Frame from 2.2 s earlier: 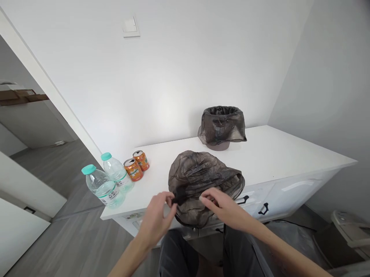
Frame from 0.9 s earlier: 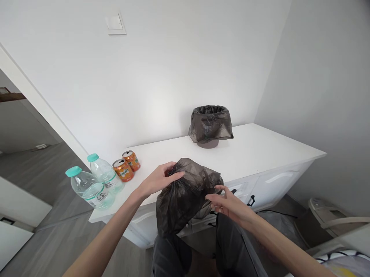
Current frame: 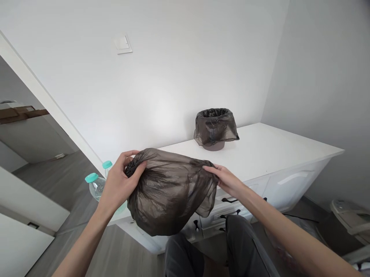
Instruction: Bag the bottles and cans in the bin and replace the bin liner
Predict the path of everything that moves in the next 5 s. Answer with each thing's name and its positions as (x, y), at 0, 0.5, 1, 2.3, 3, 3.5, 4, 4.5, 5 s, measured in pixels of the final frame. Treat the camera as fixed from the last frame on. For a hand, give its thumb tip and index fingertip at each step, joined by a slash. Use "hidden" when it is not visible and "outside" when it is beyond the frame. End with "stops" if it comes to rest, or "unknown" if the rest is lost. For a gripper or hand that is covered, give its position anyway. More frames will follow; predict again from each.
spare dark plastic bag: (171, 191) (184, 189) (184, 199) (186, 191) (191, 186) (187, 183) (190, 184) (189, 172) (185, 179)
left hand: (147, 159)/(141, 150) (154, 174)/(155, 175) (153, 180)/(153, 181) (152, 184)/(150, 181) (168, 189)/(168, 178) (163, 200)/(166, 187) (170, 207)/(170, 194) (154, 187)/(155, 183) (162, 196)/(166, 185)
right hand: (202, 169)/(201, 168) (209, 177)/(208, 178) (191, 178)/(190, 178) (190, 175)/(191, 167) (187, 178)/(189, 171) (188, 198)/(185, 174) (222, 183)/(217, 176) (166, 209)/(154, 190) (178, 178)/(179, 169)

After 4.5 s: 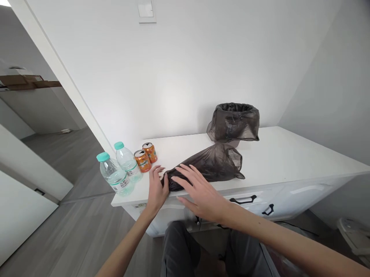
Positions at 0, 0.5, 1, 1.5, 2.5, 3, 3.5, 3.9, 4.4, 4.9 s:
spare dark plastic bag: (207, 165) (196, 171) (199, 172) (211, 176) (210, 170) (211, 172) (201, 170) (206, 174) (210, 171) (251, 158)
left hand: (166, 175)/(166, 170) (171, 185)/(176, 175) (172, 194)/(173, 177) (183, 199)/(197, 191) (207, 191)/(206, 173) (213, 181)/(217, 167) (209, 182)/(212, 170) (183, 188)/(189, 179) (177, 182)/(179, 181) (176, 171)/(175, 174)
right hand: (181, 200)/(170, 179) (190, 170)/(190, 160) (203, 165)/(202, 156) (185, 200)/(178, 183) (221, 191)/(208, 182) (216, 172)/(215, 163) (213, 171)/(205, 159) (196, 181)/(194, 170) (201, 177)/(198, 168) (242, 161)/(237, 155)

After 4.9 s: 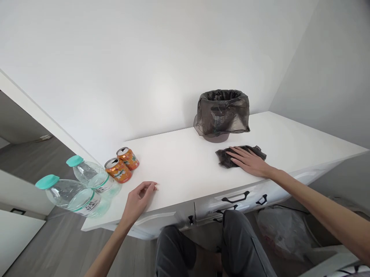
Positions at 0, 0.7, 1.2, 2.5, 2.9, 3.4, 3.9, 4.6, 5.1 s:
small brown waste bin: (220, 119) (220, 119) (220, 119) (220, 119) (220, 119) (220, 119) (207, 127) (188, 138) (185, 143)
dark translucent bin liner: (222, 112) (222, 112) (222, 112) (222, 112) (222, 112) (222, 112) (208, 121) (187, 134) (186, 138)
left hand: (154, 184)/(156, 186) (155, 185)/(157, 186) (154, 189)/(157, 188) (157, 185)/(148, 175) (157, 185)/(149, 174) (155, 186)/(148, 175) (153, 187)/(147, 177) (150, 190)/(145, 179) (151, 191)/(147, 179)
right hand: (232, 160)/(225, 152) (237, 163)/(233, 149) (199, 186)/(197, 171) (201, 183)/(199, 170) (202, 183)/(200, 170) (201, 175)/(198, 159) unknown

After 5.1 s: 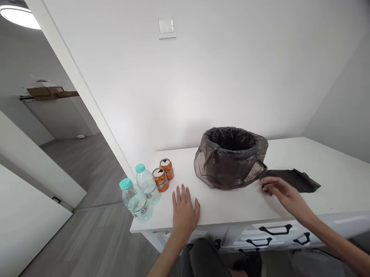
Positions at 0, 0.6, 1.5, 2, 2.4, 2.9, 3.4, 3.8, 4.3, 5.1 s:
clear bottle with teal cap: (136, 201) (136, 201) (136, 201) (143, 215) (186, 181) (233, 145) hidden hidden hidden hidden
clear bottle with teal cap: (148, 184) (148, 184) (148, 184) (148, 184) (148, 184) (148, 184) (148, 184) (154, 186) (272, 129) (241, 145)
left hand: (193, 200)/(189, 187) (163, 192)/(158, 179) (159, 170)/(151, 153) (143, 209)/(135, 196) unknown
right hand: (269, 181)/(265, 177) (258, 194)/(252, 193) (262, 193)/(255, 191) (263, 193)/(256, 191) (261, 190)/(255, 188) (263, 190)/(258, 189) (265, 191)/(259, 191) (263, 190)/(257, 190) (260, 187)/(255, 187) (263, 191)/(257, 191)

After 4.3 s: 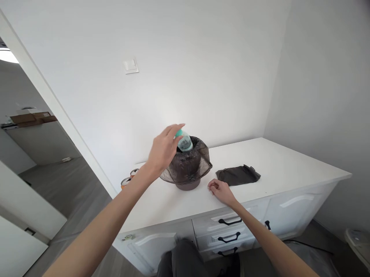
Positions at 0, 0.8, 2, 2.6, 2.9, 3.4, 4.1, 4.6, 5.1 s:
clear bottle with teal cap: (184, 141) (182, 153) stops
orange soda can: (126, 184) (130, 192) (173, 151) (173, 151) (173, 151) (173, 151) (173, 151) (173, 151) hidden
orange soda can: (134, 173) (134, 173) (134, 173) (141, 178) (136, 164) (185, 142) (179, 152) stops
left hand: (181, 134)/(186, 124) (136, 177)/(129, 170) (166, 145)/(162, 136) (146, 173)/(140, 168) (138, 163)/(128, 156) (181, 137)/(176, 129) (166, 147)/(159, 147) (165, 157)/(151, 149) (158, 156)/(152, 166)
right hand: (213, 187)/(210, 188) (213, 190)/(210, 191) (213, 188)/(209, 189) (213, 188)/(210, 189) (212, 188)/(209, 189) (213, 187)/(210, 187) (213, 187)/(209, 187) (209, 183)/(207, 182) (200, 142)/(198, 145)

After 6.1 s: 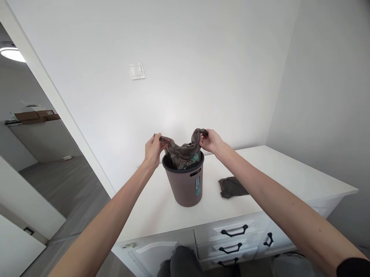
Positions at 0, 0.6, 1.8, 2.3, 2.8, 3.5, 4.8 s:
dark translucent bin liner: (183, 152) (182, 144) (115, 185) (129, 202) (133, 221) (136, 228) (153, 227)
left hand: (163, 134)/(163, 140) (154, 120)/(154, 127) (44, 146)/(38, 153) (56, 184)/(52, 193) (85, 183)/(72, 201) (113, 204)/(101, 188) (116, 199)/(105, 203)
right hand: (200, 132)/(203, 129) (205, 118)/(207, 117) (153, 122)/(160, 137) (186, 173)/(185, 184) (182, 177)/(182, 191) (127, 206)/(125, 215) (209, 199)/(195, 187)

